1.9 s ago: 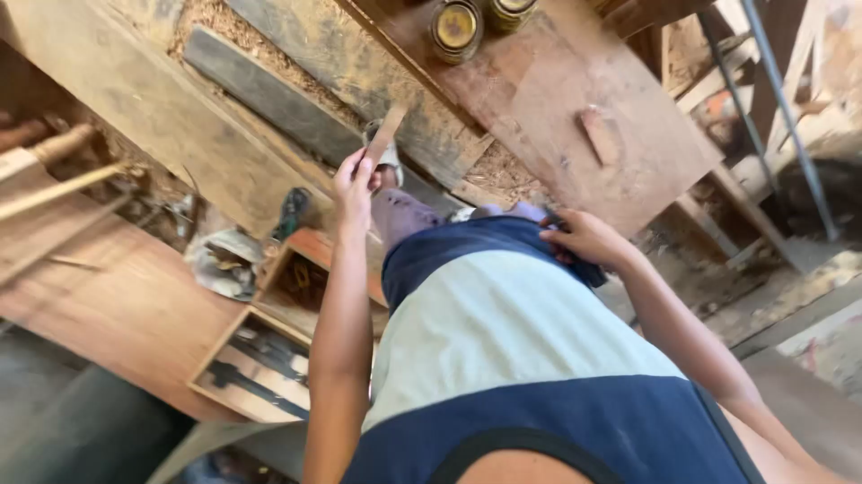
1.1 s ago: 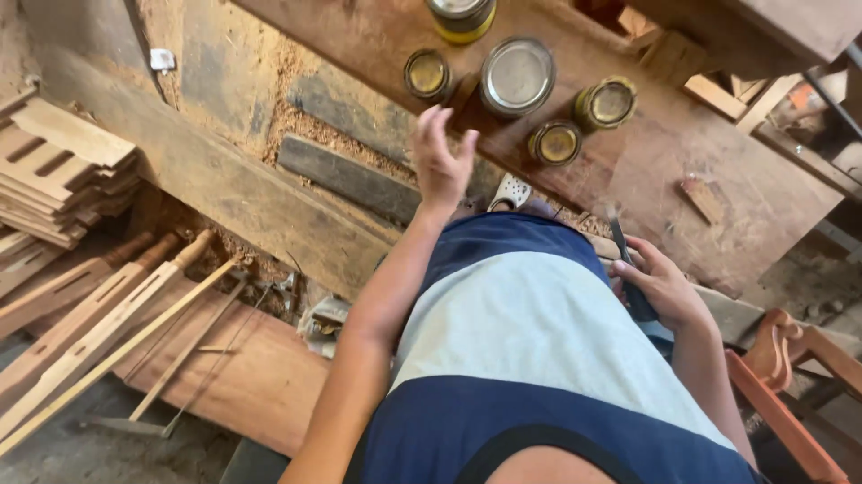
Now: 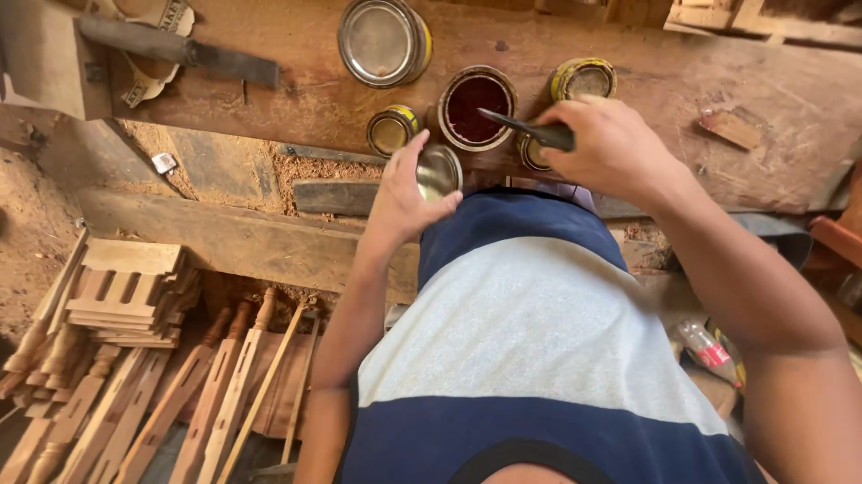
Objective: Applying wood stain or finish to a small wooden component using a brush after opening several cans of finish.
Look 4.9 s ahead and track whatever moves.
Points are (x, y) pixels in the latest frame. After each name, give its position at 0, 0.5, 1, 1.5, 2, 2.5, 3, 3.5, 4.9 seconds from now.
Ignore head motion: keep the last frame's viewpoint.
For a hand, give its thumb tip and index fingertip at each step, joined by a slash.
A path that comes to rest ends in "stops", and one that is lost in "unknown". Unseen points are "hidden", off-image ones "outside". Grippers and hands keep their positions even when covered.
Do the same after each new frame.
black-handled putty knife: (531, 129) (492, 109) (481, 106) (495, 103) (477, 104) (495, 110) (555, 117) (638, 147) (483, 216)
round metal can lid: (435, 173) (460, 181) (457, 183) (455, 181) (454, 182) (451, 182) (433, 159) (479, 104) (471, 114)
left hand: (459, 198)/(423, 130) (479, 209)/(444, 134) (477, 208)/(444, 134) (475, 209)/(445, 136) (473, 209)/(444, 134) (472, 208)/(444, 139) (459, 177)/(417, 127) (508, 137)/(486, 75) (440, 239)/(453, 219)
right hand: (546, 153)/(549, 121) (505, 119)/(510, 107) (497, 111)/(496, 100) (505, 113)/(498, 90) (484, 113)/(488, 101) (492, 123)/(496, 101) (584, 137)/(579, 111) (661, 178)/(645, 132) (504, 228)/(485, 222)

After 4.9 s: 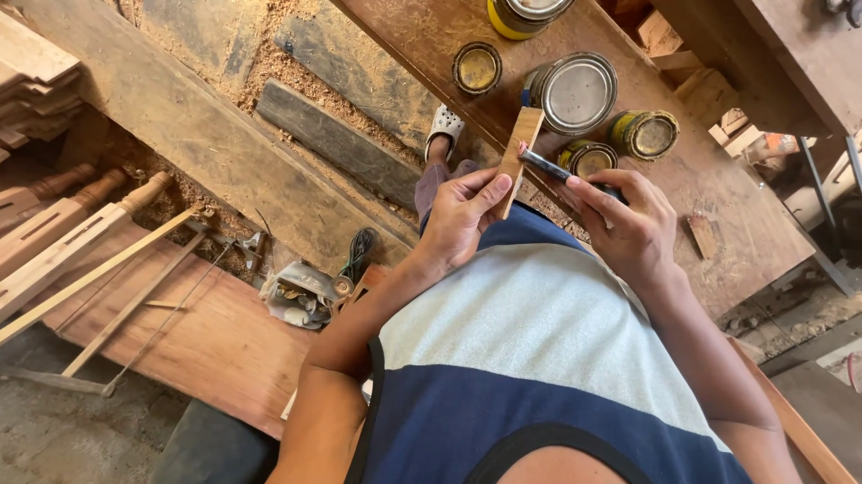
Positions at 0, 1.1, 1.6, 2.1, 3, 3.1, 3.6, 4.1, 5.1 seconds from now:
small flat wooden strip: (517, 161) (536, 159) (488, 120) (500, 94) stops
black-handled putty knife: (568, 176) (587, 179) (617, 204) (645, 175) (626, 73) (623, 83) (603, 16) outside outside
round metal can lid: (537, 4) (537, 4) (537, 4) (537, 4) outside outside outside outside outside
left hand: (500, 182)/(514, 173) (510, 170)/(530, 176) (484, 139)/(481, 129) (501, 74)/(487, 51) (539, 27)/outside (538, 25)/outside outside (455, 42)/outside (449, 51)/outside
right hand: (576, 199)/(572, 181) (593, 208)/(589, 185) (628, 211)/(616, 195) (644, 195)/(644, 169) (620, 91)/(624, 69) (617, 100)/(619, 78) (599, 51)/(616, 18) outside outside

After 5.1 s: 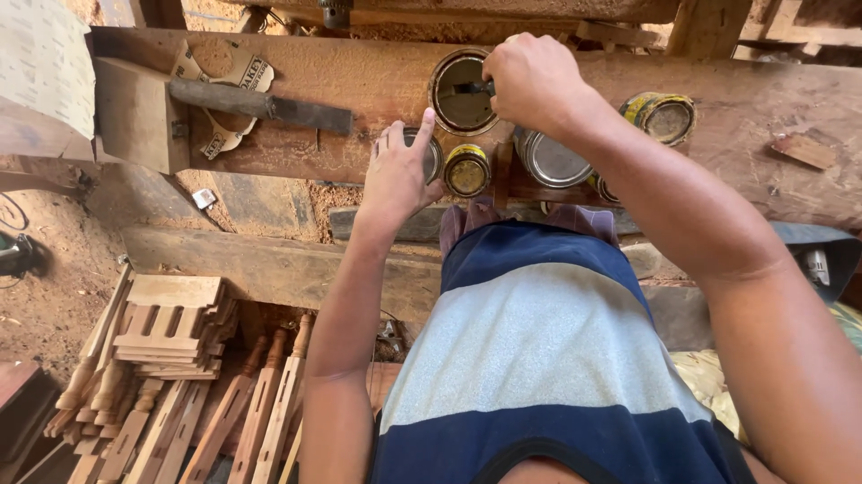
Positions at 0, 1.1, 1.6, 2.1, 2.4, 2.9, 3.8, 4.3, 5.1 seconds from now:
small flat wooden strip: (502, 173) (502, 173) (502, 173) (501, 172) (500, 171) (525, 249) (475, 282) (484, 284) (487, 282)
black-handled putty knife: (481, 87) (529, 97) (625, 188) (630, 245) (623, 281) (598, 308) (504, 326) (517, 328) (519, 346)
round metal can lid: (419, 156) (405, 154) (481, 89) (472, 130) hidden hidden hidden hidden hidden
left hand: (441, 188)/(427, 107) (430, 185)/(411, 105) (495, 122)/(490, 49) unknown
right hand: (504, 94)/(492, 77) (544, 121)/(539, 85) (634, 224)/(635, 185) (637, 276)/(631, 243) (632, 302)/(624, 274) (598, 309)/(597, 290) (514, 336)/(500, 324) (524, 344)/(509, 330) (527, 353)/(514, 336)

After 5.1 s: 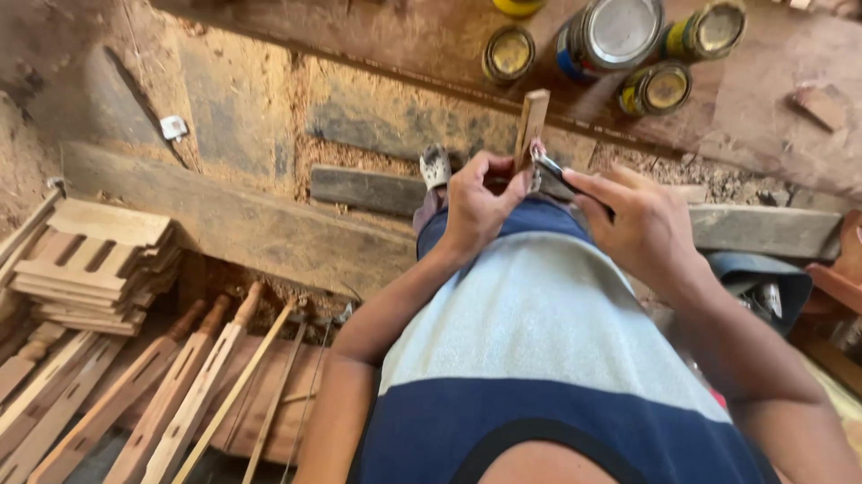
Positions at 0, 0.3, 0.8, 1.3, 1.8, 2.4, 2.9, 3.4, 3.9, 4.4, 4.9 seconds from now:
small flat wooden strip: (529, 138) (534, 141) (540, 141) (541, 153) (551, 163) (557, 155) (562, 158) (565, 161) (567, 156) (575, 146) (578, 150)
black-handled putty knife: (571, 181) (588, 171) (578, 176) (582, 205) (598, 202) (595, 192) (604, 192) (606, 204) (618, 188) (633, 188) (622, 199)
left hand: (529, 171)/(519, 163) (529, 176)/(519, 167) (535, 189)/(524, 179) (540, 189)/(529, 180) (545, 192)/(536, 181) (549, 193)/(538, 182) (551, 196)/(541, 187) (550, 196)/(542, 185) (548, 184)/(546, 172) (559, 186)/(556, 169) (560, 181)/(552, 170)
right hand: (578, 193)/(571, 165) (583, 197)/(577, 164) (583, 209)/(577, 179) (590, 216)/(583, 185) (592, 218)/(589, 185) (595, 218)/(594, 187) (600, 218)/(597, 189) (605, 220)/(598, 189) (608, 205)/(611, 172) (615, 202)/(622, 170) (614, 213)/(616, 179)

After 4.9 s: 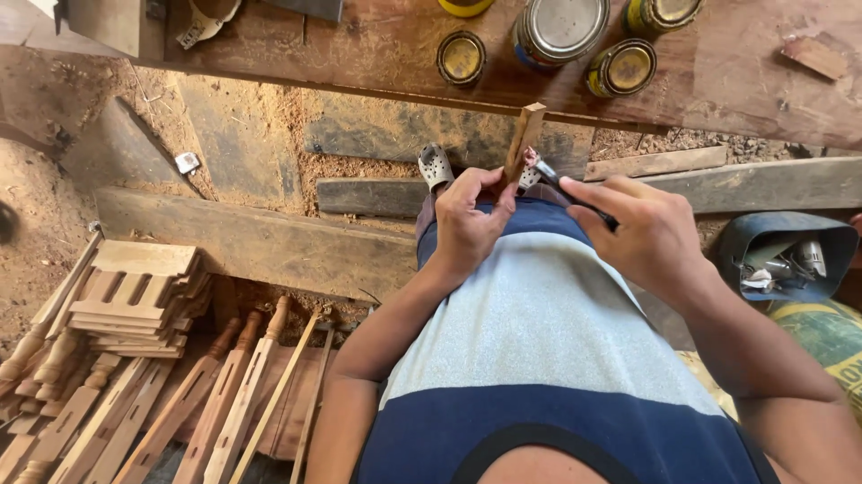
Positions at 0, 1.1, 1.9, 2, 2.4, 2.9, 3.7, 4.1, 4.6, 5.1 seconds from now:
small flat wooden strip: (523, 148) (523, 153) (521, 148) (522, 149) (522, 152) (521, 153) (518, 144) (516, 146) (518, 149) (531, 164)
black-handled putty knife: (571, 192) (574, 180) (558, 190) (562, 200) (567, 189) (559, 177) (558, 189) (560, 180) (568, 183) (570, 181)
right hand: (566, 207)/(561, 173) (566, 198)/(564, 165) (561, 212)/(555, 181) (562, 214)/(555, 184) (560, 212)/(553, 180) (553, 196)/(552, 162) (557, 206)/(550, 171) (554, 206)/(548, 172) (560, 207)/(555, 174) (562, 196)/(560, 168)

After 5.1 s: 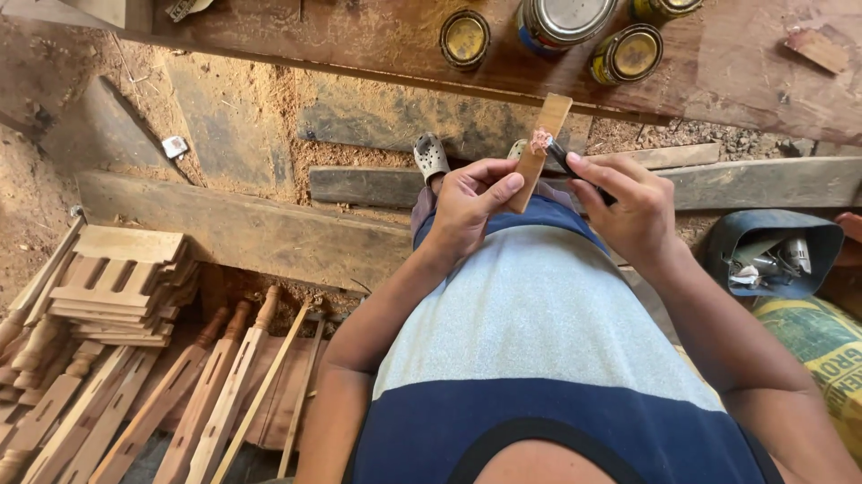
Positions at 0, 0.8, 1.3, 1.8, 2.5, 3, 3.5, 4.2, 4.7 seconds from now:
small flat wooden strip: (537, 152) (534, 139) (561, 143) (567, 130) (530, 127) (514, 114) (523, 112) (541, 132) (506, 120)
black-handled putty knife: (578, 169) (601, 188) (623, 184) (626, 148) (556, 137) (573, 189) (588, 149) (573, 159) (621, 201)
left hand: (513, 179)/(522, 163) (511, 165)/(521, 151) (527, 163)/(540, 155) (531, 146)/(552, 143) (499, 148)/(517, 142) (480, 138)/(499, 129) (497, 144)/(507, 126) (510, 159)/(521, 141) (496, 140)/(500, 125)
right hand: (569, 185)/(569, 156) (592, 199)/(590, 170) (620, 170)/(604, 152) (625, 158)/(624, 122) (563, 156)/(551, 127) (566, 171)/(550, 144) (588, 164)/(586, 130) (573, 174)/(570, 143) (614, 185)/(607, 163)

